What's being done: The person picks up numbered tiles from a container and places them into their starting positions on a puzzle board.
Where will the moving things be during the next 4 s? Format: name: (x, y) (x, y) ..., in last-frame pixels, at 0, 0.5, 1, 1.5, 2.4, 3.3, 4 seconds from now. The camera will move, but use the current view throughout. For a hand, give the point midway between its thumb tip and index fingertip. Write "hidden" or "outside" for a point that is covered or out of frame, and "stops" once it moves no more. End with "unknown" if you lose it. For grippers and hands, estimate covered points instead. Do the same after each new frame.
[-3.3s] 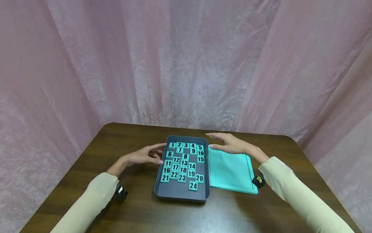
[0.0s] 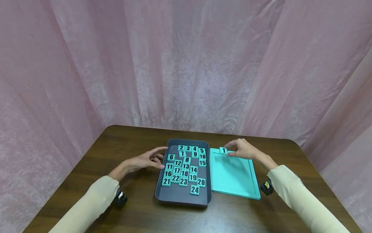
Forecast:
teal number 1 tile: (223, 150) (224, 156) (217, 157) stops
right hand: (223, 151) (224, 156) (217, 157) (216, 156) (221, 170) (231, 195) (191, 150)

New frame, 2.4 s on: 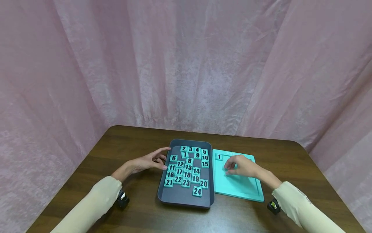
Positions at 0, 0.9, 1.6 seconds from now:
right hand: (224, 171) (234, 197) (193, 151)

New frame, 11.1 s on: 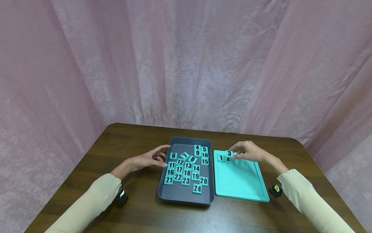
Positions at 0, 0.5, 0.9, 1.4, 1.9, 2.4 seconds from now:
teal number 3 tile: (229, 153) (237, 156) stops
right hand: (228, 154) (235, 157) (235, 158) (235, 159) (234, 154) (206, 142)

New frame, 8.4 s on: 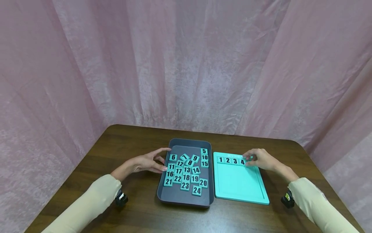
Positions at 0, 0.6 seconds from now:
right hand: (241, 159) (206, 147)

